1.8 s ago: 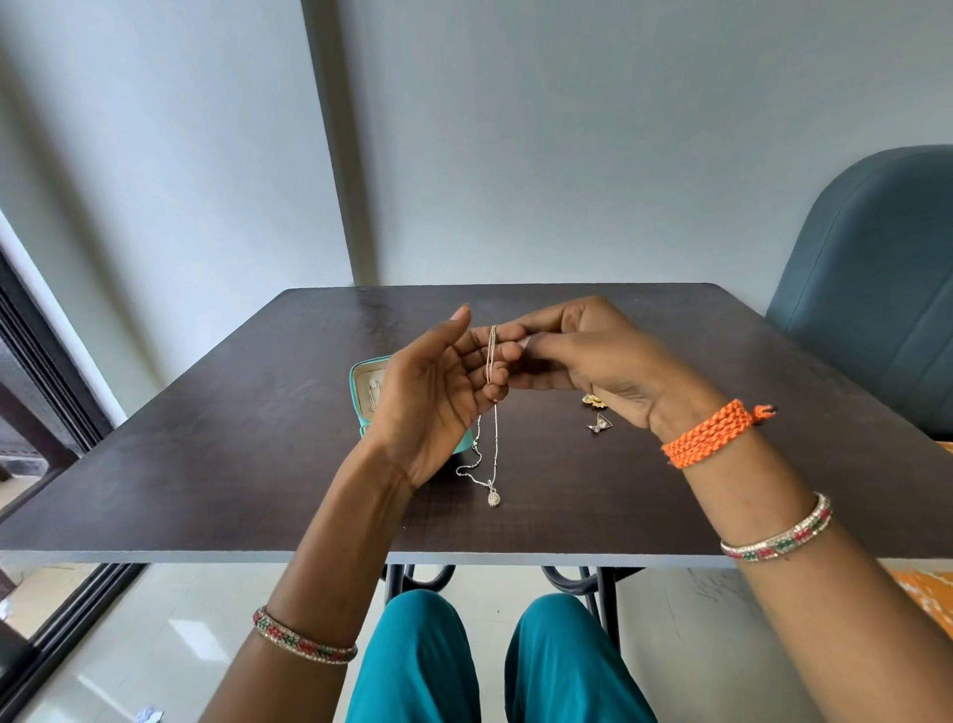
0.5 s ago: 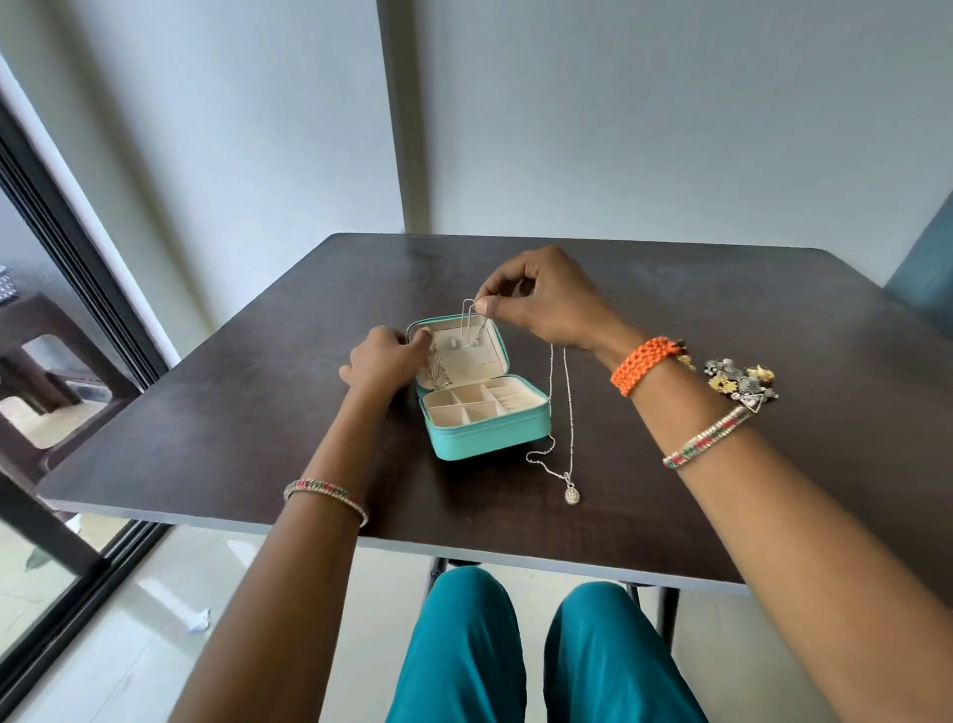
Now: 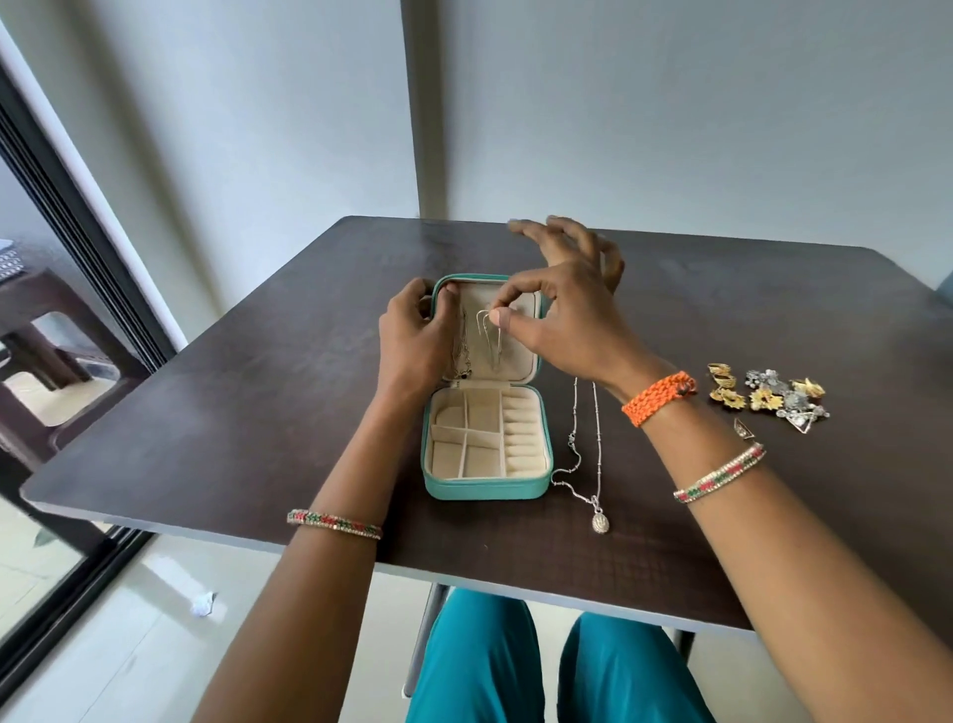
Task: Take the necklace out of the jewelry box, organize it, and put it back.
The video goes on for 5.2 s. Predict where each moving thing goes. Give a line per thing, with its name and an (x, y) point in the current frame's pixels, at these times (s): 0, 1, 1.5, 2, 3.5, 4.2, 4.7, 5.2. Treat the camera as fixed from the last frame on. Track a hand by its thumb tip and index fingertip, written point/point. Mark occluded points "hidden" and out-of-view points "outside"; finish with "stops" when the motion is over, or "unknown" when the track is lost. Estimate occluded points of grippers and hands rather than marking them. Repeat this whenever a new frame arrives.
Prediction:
thin silver chain: (490, 332) (494, 320) (494, 324) (491, 332) (473, 342) stops
silver pendant necklace: (587, 452) (587, 452) (587, 452) (587, 452) (587, 452) (587, 452) (587, 452) (607, 428)
left hand: (448, 285)/(453, 306) (456, 283)/(463, 293) (457, 283)/(464, 288) (454, 284)/(461, 290) (425, 288)/(433, 297) (441, 298)/(438, 315) (422, 302)/(387, 289) (421, 303)/(403, 292)
right hand: (490, 315)/(493, 316) (504, 297)/(510, 306) (499, 303)/(513, 297) (515, 315)/(505, 311) (532, 355)/(474, 344) (587, 305)/(558, 290) (589, 353)/(597, 350) (614, 319)/(610, 334)

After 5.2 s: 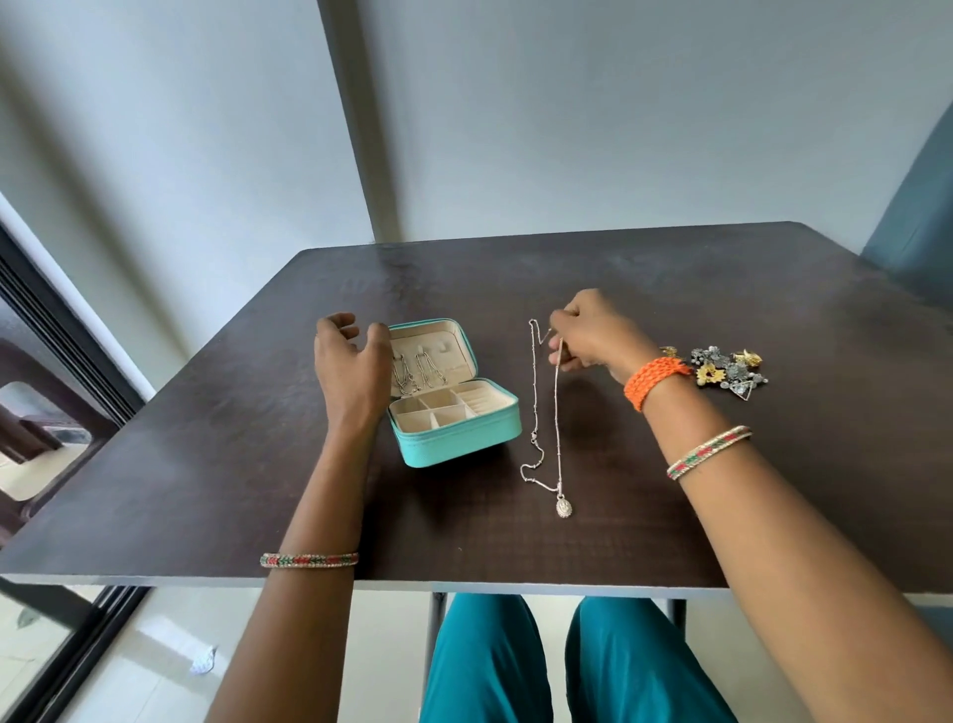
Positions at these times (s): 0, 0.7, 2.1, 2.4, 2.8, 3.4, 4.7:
left hand: (375, 325)/(358, 317) (528, 238)/(553, 290) (572, 295)/(588, 332) (529, 288)/(525, 317) (413, 294)/(416, 304) (580, 320)/(607, 336) (504, 302)/(510, 323)
right hand: (560, 317)/(558, 332) (631, 190)/(621, 181) (590, 270)/(582, 259) (646, 247)/(693, 310) (710, 255)/(706, 269) (575, 306)/(553, 312) (600, 335)/(584, 323)

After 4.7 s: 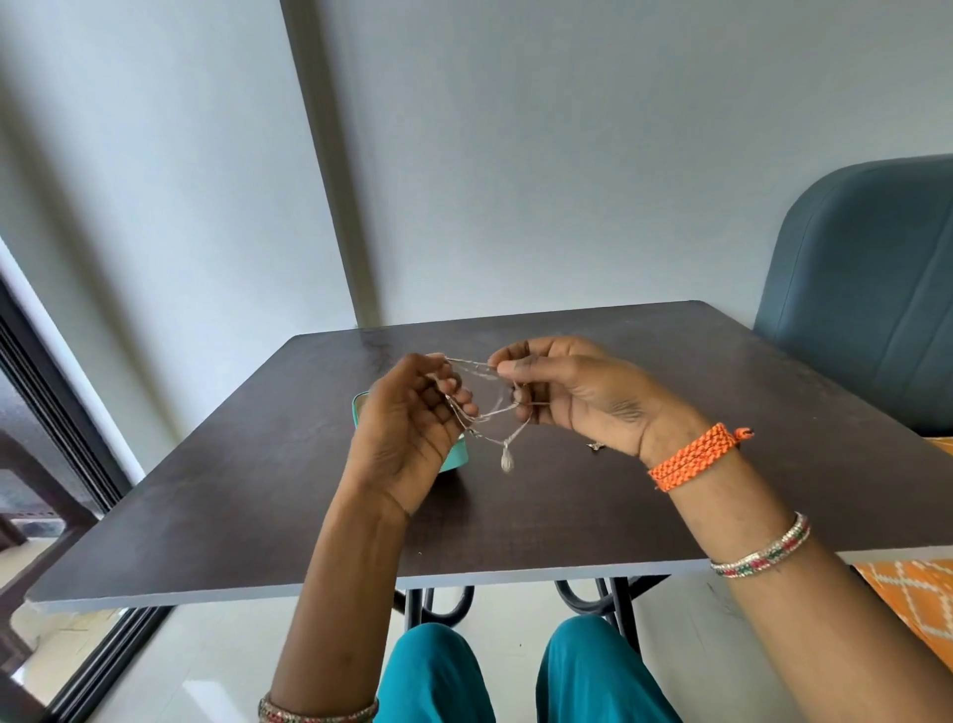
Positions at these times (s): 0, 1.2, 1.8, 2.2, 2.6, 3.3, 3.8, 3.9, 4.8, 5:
silver pendant necklace: (488, 405) (504, 400) (506, 421) (467, 394) (470, 384) (460, 421) (488, 422) (495, 428) (494, 434) (481, 433)
left hand: (438, 358)/(439, 369) (491, 372)/(509, 369) (504, 375)/(520, 379) (404, 349)/(415, 364) (424, 376)/(428, 376) (435, 395)/(419, 388) (476, 404)/(458, 372) (484, 407)/(465, 375) (472, 399)/(486, 380) (469, 393)/(479, 378)
right hand: (499, 376)/(489, 370) (510, 340)/(485, 355) (504, 360)/(492, 351) (501, 406)/(495, 417) (513, 383)/(510, 381) (500, 429)/(475, 426) (509, 402)/(472, 383) (512, 396)/(477, 377) (489, 398)/(476, 407) (467, 409)/(466, 403)

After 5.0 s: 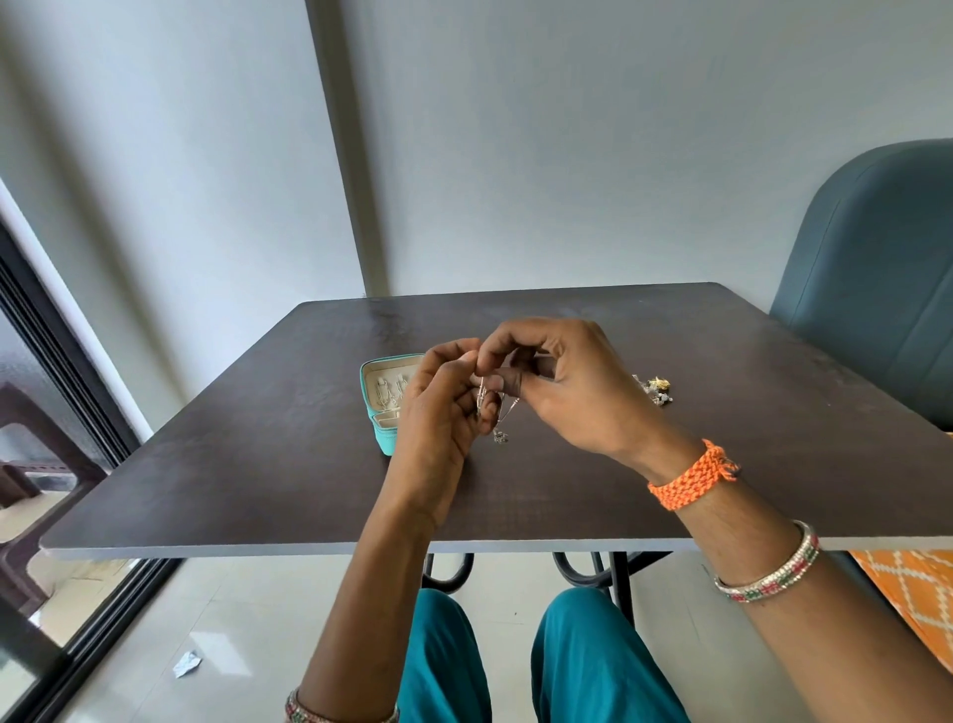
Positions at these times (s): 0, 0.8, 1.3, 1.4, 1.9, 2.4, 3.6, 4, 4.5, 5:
silver pendant necklace: (491, 402) (489, 421) (492, 369) (490, 372) (481, 381) (503, 375) (483, 398) (487, 390) (469, 378) (465, 392)
left hand: (481, 362)/(491, 347) (500, 400)/(450, 297) (481, 354)/(478, 338) (482, 348)/(479, 327) (483, 339)/(469, 303) (505, 398)/(496, 391) (483, 355)/(484, 381) (480, 360)/(481, 373) (451, 336)/(460, 359) (471, 343)/(475, 367)
right hand: (479, 378)/(478, 371) (494, 399)/(482, 406) (501, 353)/(496, 363) (502, 350)/(494, 360) (489, 350)/(478, 338) (503, 352)/(497, 361) (485, 367)/(481, 348) (490, 364)/(493, 337) (470, 375)/(457, 369) (473, 368)/(458, 344)

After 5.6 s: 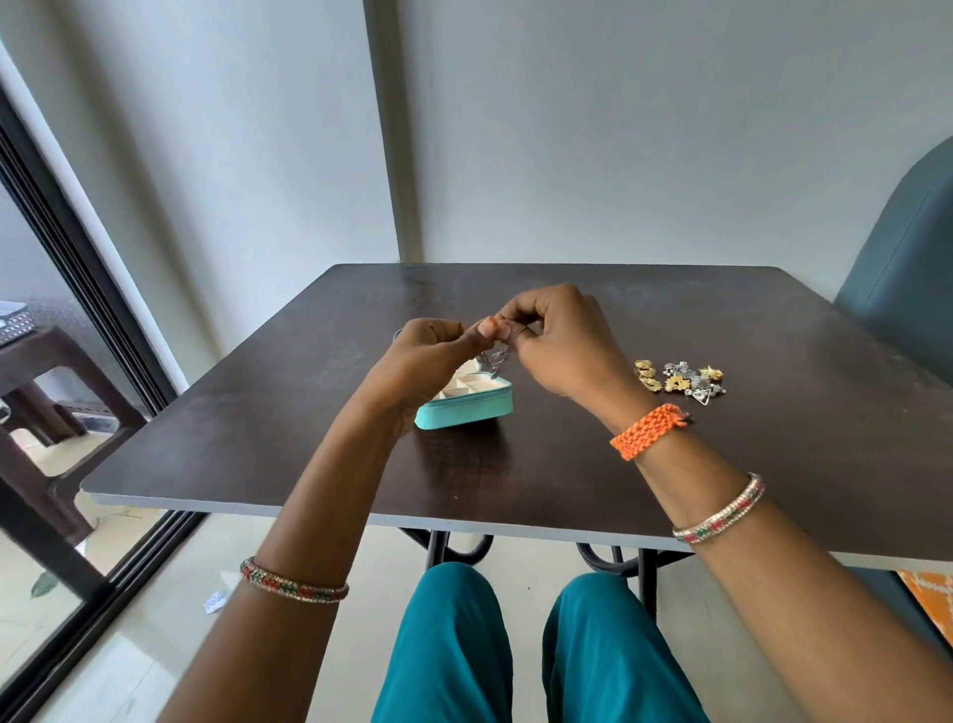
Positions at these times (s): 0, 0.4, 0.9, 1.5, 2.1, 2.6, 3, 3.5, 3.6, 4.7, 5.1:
turquoise jewelry box: (463, 395) (463, 395) (454, 384) (443, 380) (446, 379) (449, 380) stops
silver pendant necklace: (496, 352) (464, 317) (459, 320) (463, 334) (467, 336) (469, 335) (468, 333) (468, 337) stops
left hand: (509, 314)/(501, 352) (438, 293)/(439, 311) (408, 328)/(404, 360) (405, 307)/(412, 315) (407, 305)/(415, 308) (409, 307)/(417, 309) (411, 306)/(417, 306) (412, 304)/(418, 305) (413, 303)/(418, 304) (414, 309)/(421, 309) (408, 309)/(415, 308)
right hand: (491, 322)/(490, 330) (464, 288)/(460, 295) (457, 296)/(456, 305) (462, 309)/(466, 314) (469, 312)/(464, 313) (469, 311)/(466, 307) (466, 312)/(465, 306) (467, 310)/(468, 307) (467, 307)/(469, 306) (480, 317)/(473, 312) (500, 325)/(472, 307)

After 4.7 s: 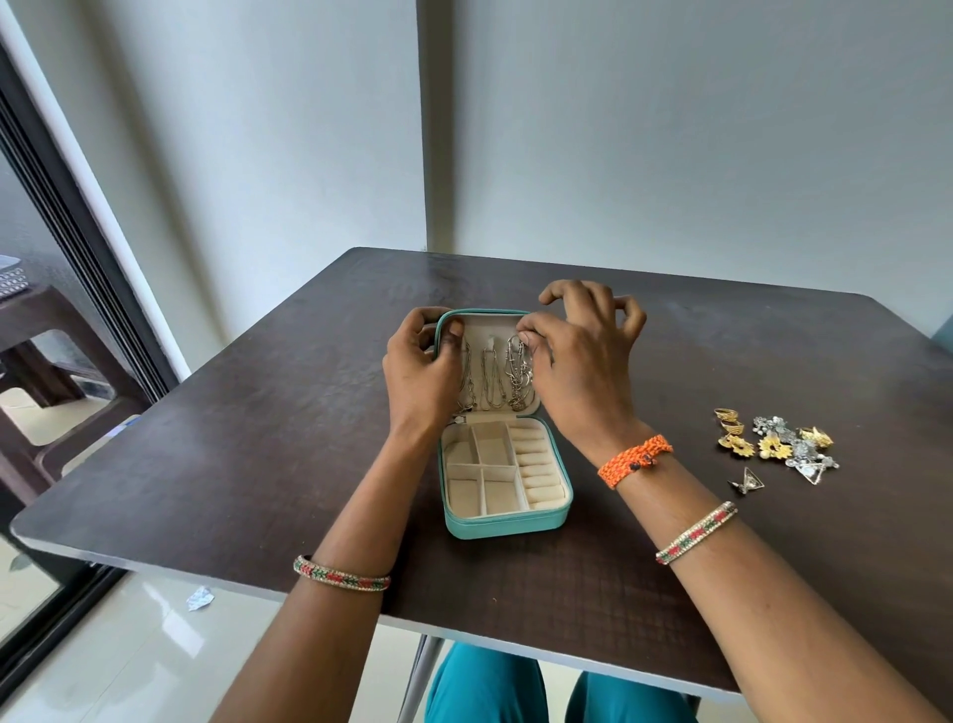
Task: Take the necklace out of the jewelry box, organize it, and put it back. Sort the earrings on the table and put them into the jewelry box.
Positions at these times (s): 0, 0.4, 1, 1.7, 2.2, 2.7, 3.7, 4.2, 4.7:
turquoise jewelry box: (499, 426) (498, 425) (495, 425) (495, 426) (515, 429) (525, 422) (590, 446) stops
silver pendant necklace: (518, 368) (513, 371) (511, 372) (503, 370) (532, 382) (532, 382) (532, 382) (532, 382) hidden
small gold earring: (725, 414) (725, 414) (725, 414) (725, 414) (725, 414) (725, 414) (725, 414) (725, 410) (638, 363)
left hand: (450, 324)/(459, 325) (443, 323)/(451, 322) (440, 324)/(447, 324) (438, 326)/(444, 326) (461, 317)/(478, 339) (471, 333)/(485, 366) (700, 391)/(720, 386) (693, 394)/(706, 388) (581, 343)/(621, 335)
right hand: (532, 342)/(526, 335) (557, 354)/(523, 329) (540, 366)/(511, 362) (533, 379)/(508, 384) (532, 339)/(527, 353) (560, 323)/(578, 370) (781, 394)/(749, 391) (730, 404)/(718, 400) (627, 367)/(637, 380)

